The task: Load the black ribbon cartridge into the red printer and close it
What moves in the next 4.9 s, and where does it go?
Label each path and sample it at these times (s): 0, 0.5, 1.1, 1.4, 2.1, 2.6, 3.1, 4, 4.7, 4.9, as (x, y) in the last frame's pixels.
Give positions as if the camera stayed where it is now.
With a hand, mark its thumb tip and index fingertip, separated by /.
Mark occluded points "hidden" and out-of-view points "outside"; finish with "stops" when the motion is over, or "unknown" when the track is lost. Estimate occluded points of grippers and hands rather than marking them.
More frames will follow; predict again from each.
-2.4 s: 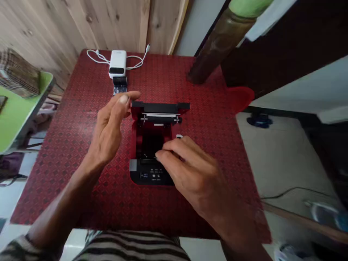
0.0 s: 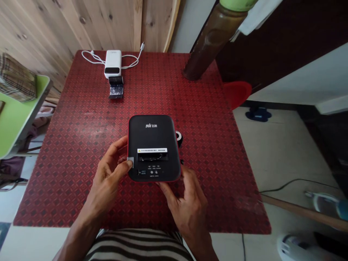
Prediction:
black ribbon roll with white core: hidden (150, 134) (146, 140) (146, 140) (206, 169) (206, 174) (181, 167) (182, 178) stops
black ribbon roll with white core: (178, 137) (178, 137) (178, 137) (178, 137) (178, 137) (178, 137) (178, 137) (186, 132) (146, 139) (145, 139)
left hand: (134, 156)/(131, 137) (134, 157)/(131, 137) (121, 149)/(129, 138) (118, 148)/(128, 139) (119, 148)/(130, 138) (122, 147)/(129, 139) (123, 146)/(129, 139) (123, 148)/(128, 140) (120, 149)/(129, 142) (120, 149)/(129, 142)
right hand: (161, 177)/(170, 165) (163, 177)/(170, 166) (149, 139)/(144, 141) (148, 137)/(143, 141) (201, 171)/(199, 161) (202, 177)/(197, 168) (180, 171)/(173, 157) (181, 137)/(177, 130) (158, 141)/(147, 144) (155, 140)/(146, 143)

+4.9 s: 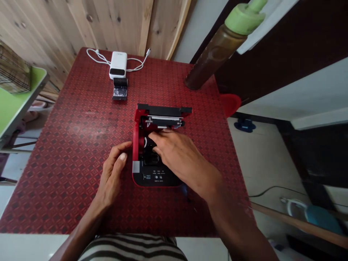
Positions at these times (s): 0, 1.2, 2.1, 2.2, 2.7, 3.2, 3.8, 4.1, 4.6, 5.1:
black ribbon roll with white core: (149, 143) (157, 150) hidden hidden hidden hidden (154, 146) (154, 146) (147, 143) (175, 144)
left hand: (124, 152)/(132, 145) (131, 104)/(140, 115) (144, 150)/(139, 133) (142, 150)/(137, 134) (138, 160)/(135, 142) (135, 156)/(134, 139) (137, 156)/(134, 140) (134, 158)/(134, 140) (124, 153)/(132, 142) (124, 152)/(132, 142)
right hand: (158, 144)/(149, 147) (170, 164)/(160, 163) (163, 169)/(157, 167) (165, 171)/(159, 163) (166, 181)/(185, 165) (162, 180)/(189, 162) (162, 180)/(190, 163) (185, 164)/(182, 152) (150, 140)/(143, 140) (175, 146)/(171, 141)

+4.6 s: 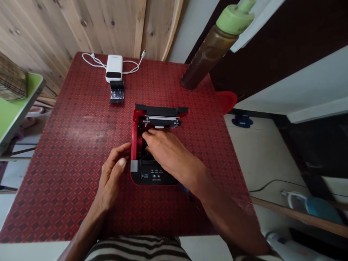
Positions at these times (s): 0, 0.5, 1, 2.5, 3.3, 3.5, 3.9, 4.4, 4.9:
black ribbon roll with white core: (184, 188) (184, 188) (184, 188) (181, 158) (150, 145) (148, 144) (151, 143) (150, 144) (155, 149)
black ribbon roll with white core: (146, 145) (173, 145) (184, 133) (179, 137) stops
left hand: (124, 156)/(131, 144) (123, 155)/(131, 145) (125, 154)/(132, 144) (127, 155)/(132, 145) (127, 154)/(132, 147) (126, 154)/(132, 147) (126, 154)/(131, 147) (125, 154)/(131, 147) (132, 122)/(133, 111)
right hand: (149, 141)/(142, 142) (173, 147)/(169, 142) (178, 135)/(182, 131) (183, 164)/(175, 153) (156, 141)/(148, 148) (155, 142)/(145, 145) (160, 154)/(150, 159) (152, 152)/(155, 161) (166, 167)/(160, 170)

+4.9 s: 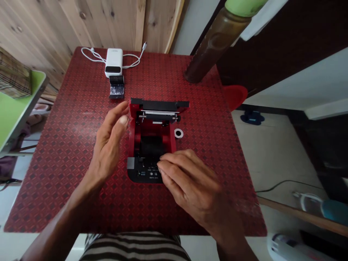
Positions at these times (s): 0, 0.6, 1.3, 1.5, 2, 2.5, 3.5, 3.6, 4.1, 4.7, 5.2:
black ribbon roll with white core: (152, 146) hidden hidden hidden hidden hidden (151, 133) (151, 133) (151, 133) (146, 144) (145, 141)
left hand: (126, 117)/(129, 107) (135, 147)/(129, 128) (127, 149)/(128, 133) (130, 158)/(129, 138) (131, 156)/(130, 139) (133, 155)/(132, 138) (107, 150)/(123, 138) (108, 149)/(122, 138) (107, 148)/(124, 138) stops
right hand: (163, 165)/(156, 168) (163, 166)/(157, 170) (171, 174)/(171, 164) (167, 183)/(183, 163) (158, 176)/(169, 159) (160, 177)/(169, 159) (190, 157)/(189, 143) (178, 141)/(177, 128) (157, 132)/(159, 123) (148, 139)/(149, 145) (141, 133)/(140, 138)

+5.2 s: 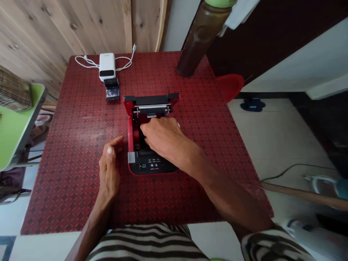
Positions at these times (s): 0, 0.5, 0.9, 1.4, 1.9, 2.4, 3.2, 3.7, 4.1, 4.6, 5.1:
black ribbon roll with white core: (144, 136) (203, 146) (181, 154) stops
black ribbon roll with white core: (176, 126) (176, 126) (176, 126) (176, 126) (210, 136) (164, 147) (147, 139) (148, 138) stops
right hand: (139, 130)/(139, 135) (190, 152)/(192, 145) (177, 160)/(172, 156) (180, 136)/(178, 126) (195, 144)/(196, 128) (152, 167)/(156, 153) (158, 140)/(146, 143) (153, 136)/(146, 140) (154, 135)/(142, 136) (153, 141)/(150, 153) (167, 152)/(154, 154)

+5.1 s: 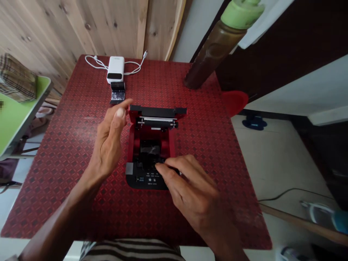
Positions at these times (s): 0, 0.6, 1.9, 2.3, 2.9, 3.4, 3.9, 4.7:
black ribbon roll with white core: (150, 150) hidden hidden hidden (151, 142) (147, 149) (146, 145) (184, 132)
left hand: (121, 106)/(133, 103) (137, 152)/(133, 133) (131, 161)/(130, 144) (132, 159)/(131, 143) (130, 161)/(130, 143) stops
right hand: (167, 167)/(153, 168) (163, 171)/(154, 170) (166, 187)/(186, 169) (165, 188)/(186, 169) (185, 166)/(182, 150) (151, 150)/(148, 155) (149, 144)/(144, 145) (176, 134)/(183, 133)

